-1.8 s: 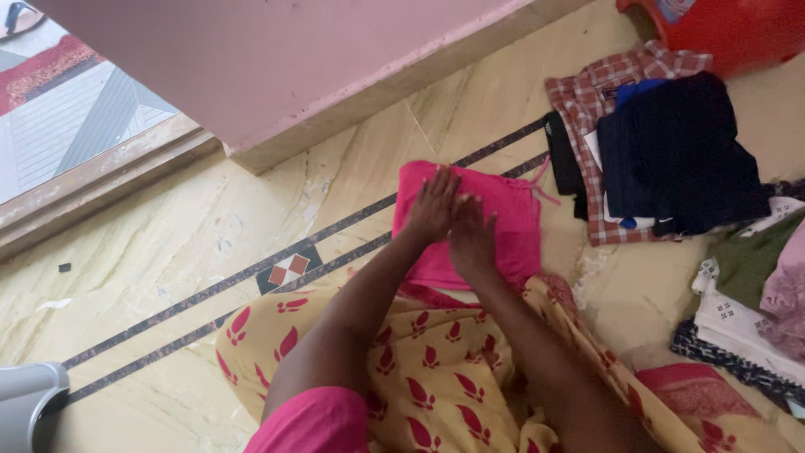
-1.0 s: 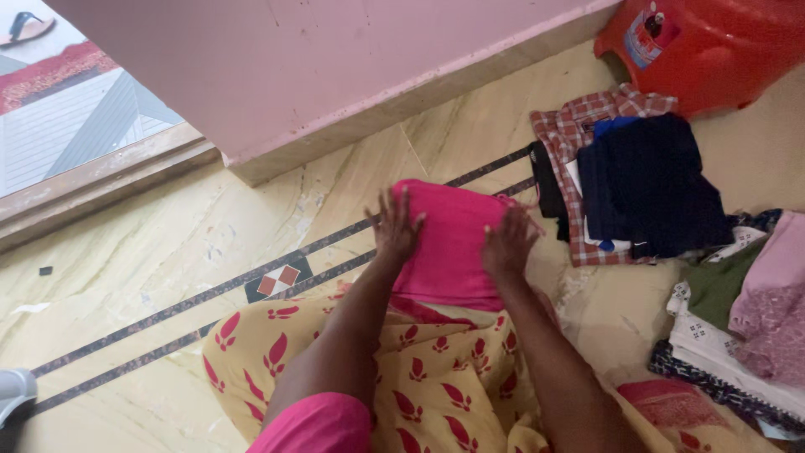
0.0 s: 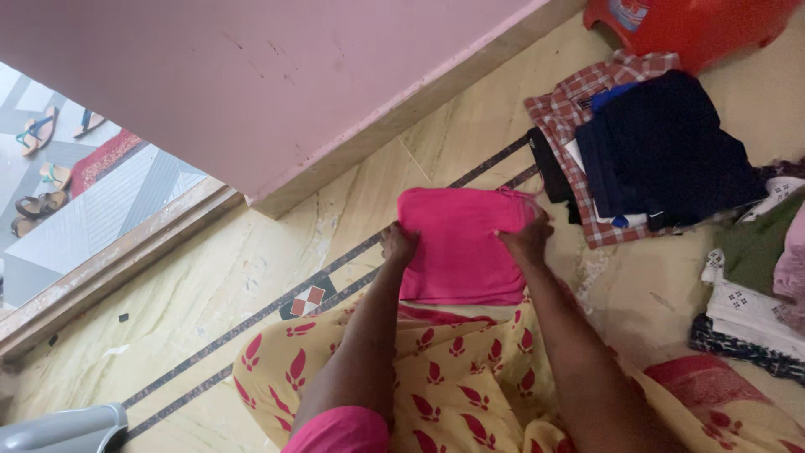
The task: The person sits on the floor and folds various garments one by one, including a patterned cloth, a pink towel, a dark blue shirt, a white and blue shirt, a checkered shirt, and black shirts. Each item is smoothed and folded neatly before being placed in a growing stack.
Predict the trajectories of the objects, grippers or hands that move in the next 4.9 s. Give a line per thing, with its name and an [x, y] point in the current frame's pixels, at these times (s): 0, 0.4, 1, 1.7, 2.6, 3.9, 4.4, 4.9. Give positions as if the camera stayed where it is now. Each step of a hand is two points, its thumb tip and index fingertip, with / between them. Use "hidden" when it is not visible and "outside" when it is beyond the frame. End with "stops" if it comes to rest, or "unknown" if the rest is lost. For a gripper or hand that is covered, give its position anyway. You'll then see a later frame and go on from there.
pink cloth: [463, 245] [461, 243] [673, 130] outside stops
dark blue garment with white piping: [664, 151] [664, 151] [664, 151] [664, 151] [656, 151] [398, 192] [513, 196] [464, 218]
left hand: [419, 233]/[397, 223] [426, 229]/[422, 223] [429, 212]/[425, 214] [432, 221]/[430, 219] [491, 222]/[495, 218] [414, 189]/[456, 210] [408, 217]/[407, 243] [393, 229]/[353, 233]
right hand: [493, 228]/[539, 205] [491, 223]/[487, 216] [694, 107]/[709, 84] [703, 169]/[734, 164] [700, 138]/[709, 135] [428, 174]/[411, 146] [614, 138]/[600, 123] [553, 227]/[580, 206]

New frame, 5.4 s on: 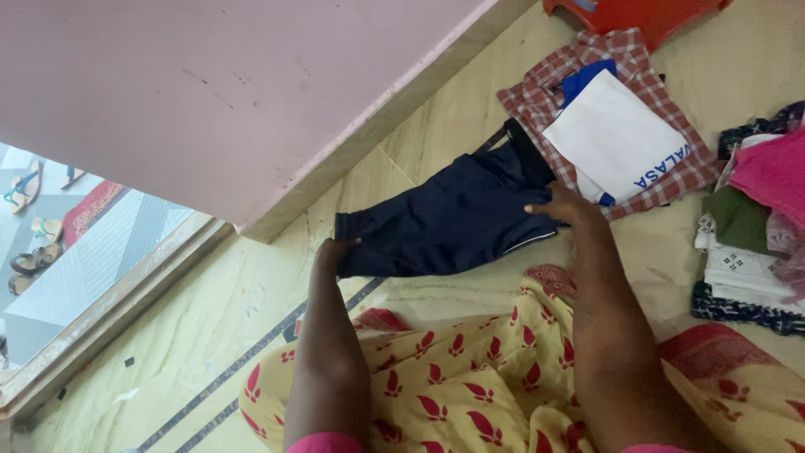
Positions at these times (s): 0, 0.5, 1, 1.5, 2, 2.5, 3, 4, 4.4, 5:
dark blue garment with white piping: [447, 216] [447, 241] [447, 241] [447, 241] [447, 241] [447, 241] [447, 241] [447, 241] [459, 236] [438, 248]
left hand: [366, 240]/[347, 250] [401, 225]/[378, 205] [411, 256]/[381, 225] [412, 299]/[400, 248] [422, 269]/[405, 249] [405, 257]/[376, 236] [408, 259]/[379, 234] [366, 253]/[329, 261] [367, 261]/[350, 272] [382, 224]/[363, 215]
right hand: [520, 209]/[544, 183] [466, 220]/[471, 209] [506, 221]/[511, 194] [410, 313]/[416, 273] [537, 226]/[568, 198] [414, 255]/[407, 226] [450, 230]/[456, 200] [407, 281]/[418, 250] [406, 292]/[413, 262] [429, 230]/[430, 229]

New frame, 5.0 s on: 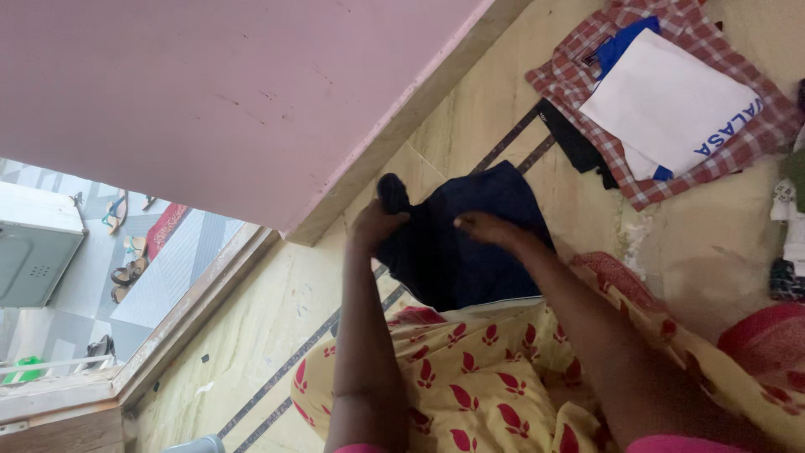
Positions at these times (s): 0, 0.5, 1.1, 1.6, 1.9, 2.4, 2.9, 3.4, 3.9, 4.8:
dark blue garment with white piping: [463, 239] [491, 234] [481, 235] [482, 222] [491, 224] [488, 206] [447, 203] [586, 152] outside outside
white and blue lettered shirt: [667, 103] [667, 103] [667, 103] [667, 103] [667, 103] [667, 103] [667, 103] [667, 103] [667, 103] [640, 100]
left hand: [405, 218]/[386, 210] [458, 193]/[441, 193] [474, 251]/[449, 228] [467, 251]/[443, 252] [465, 235]/[455, 243] [437, 192]/[436, 196] [443, 168]/[402, 150] [465, 167]/[454, 140] [486, 185]/[478, 164] [478, 195]/[473, 181]
right hand: [454, 221]/[457, 220] [523, 167]/[524, 159] [493, 228]/[493, 198] [506, 233]/[552, 196] [514, 232]/[534, 227] [519, 173]/[521, 178] [456, 237]/[444, 156] [623, 94]/[628, 73] outside [639, 123]/[653, 115]

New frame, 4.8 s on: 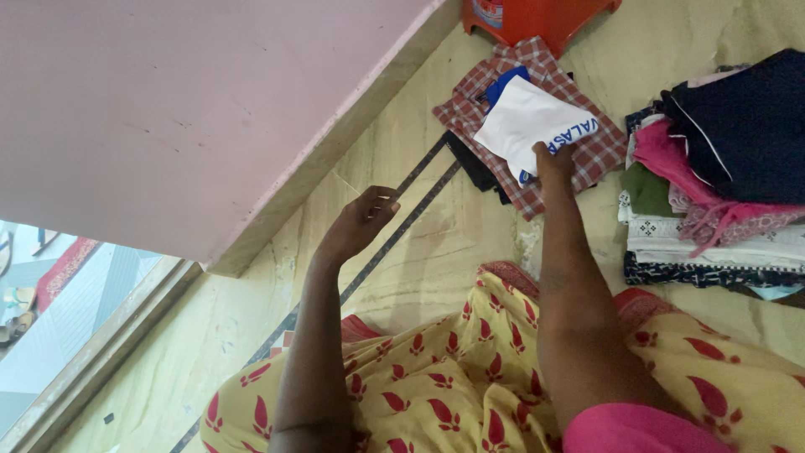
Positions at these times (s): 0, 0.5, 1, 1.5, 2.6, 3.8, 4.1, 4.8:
white and blue lettered shirt: [531, 126] [374, 187] [422, 254] [434, 242] [441, 242] [433, 246] [434, 248] [364, 165]
left hand: [395, 207]/[392, 196] [346, 232]/[383, 238] [377, 257]/[359, 257] [398, 285]/[383, 252] [397, 294]/[396, 267] [366, 257]/[370, 266] [371, 247]/[377, 248] [334, 168]/[340, 155]
right hand: [533, 144]/[545, 138] [405, 176]/[399, 160] [437, 227]/[442, 214] [417, 280]/[412, 271] [418, 291]/[419, 257] [439, 287]/[428, 271] [430, 285]/[431, 276] [365, 236]/[368, 179]

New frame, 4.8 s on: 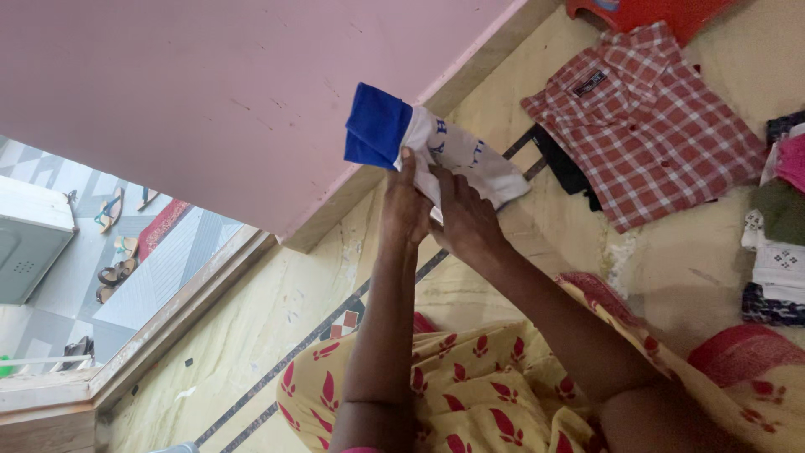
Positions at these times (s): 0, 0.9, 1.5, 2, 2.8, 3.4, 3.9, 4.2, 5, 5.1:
white and blue lettered shirt: [440, 157] [418, 179] [434, 174] [500, 218] [484, 250] [476, 249] [504, 251] [502, 248] [475, 258] [452, 263]
left hand: [403, 154]/[410, 140] [375, 155]/[365, 124] [390, 157]/[370, 117] [403, 213]/[409, 218] [460, 266]/[464, 252] [471, 268]/[463, 237] [494, 262]/[494, 249] [472, 225]/[464, 212] [460, 254]/[469, 241] [399, 221]/[402, 215]
right hand: [429, 228]/[438, 170] [447, 233]/[436, 206] [481, 206]/[471, 167] [496, 188]/[480, 173] [529, 267]/[536, 265] [533, 236]/[545, 225] [580, 244]/[593, 230] [586, 250]/[609, 234] [509, 236]/[510, 213] [433, 255]/[440, 219]

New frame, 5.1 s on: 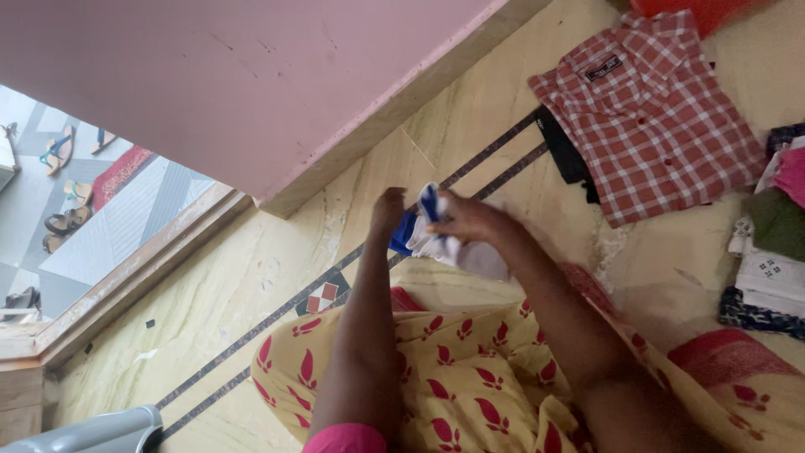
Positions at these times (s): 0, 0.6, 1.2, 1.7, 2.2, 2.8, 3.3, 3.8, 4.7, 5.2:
white and blue lettered shirt: [450, 242] [451, 240] [542, 156] outside outside outside outside stops
red checkered shirt: [646, 118] [646, 118] [646, 118] [646, 118] [646, 118] [646, 118] [646, 118] [644, 113] [653, 88] [451, 183]
left hand: [400, 194]/[403, 188] [441, 233]/[439, 216] [410, 194]/[410, 194] [430, 212]/[430, 207] [430, 218]/[429, 216] [434, 228]/[433, 223] [434, 230]/[435, 226] [441, 230]/[440, 225] [457, 216]/[457, 218] [518, 242]/[509, 219]
right hand: [436, 232]/[445, 195] [468, 243]/[472, 223] [558, 137]/[560, 121] outside outside outside [683, 160]/[703, 183] [684, 158]/[684, 160] [655, 103]/[697, 66] [455, 159]/[461, 101]

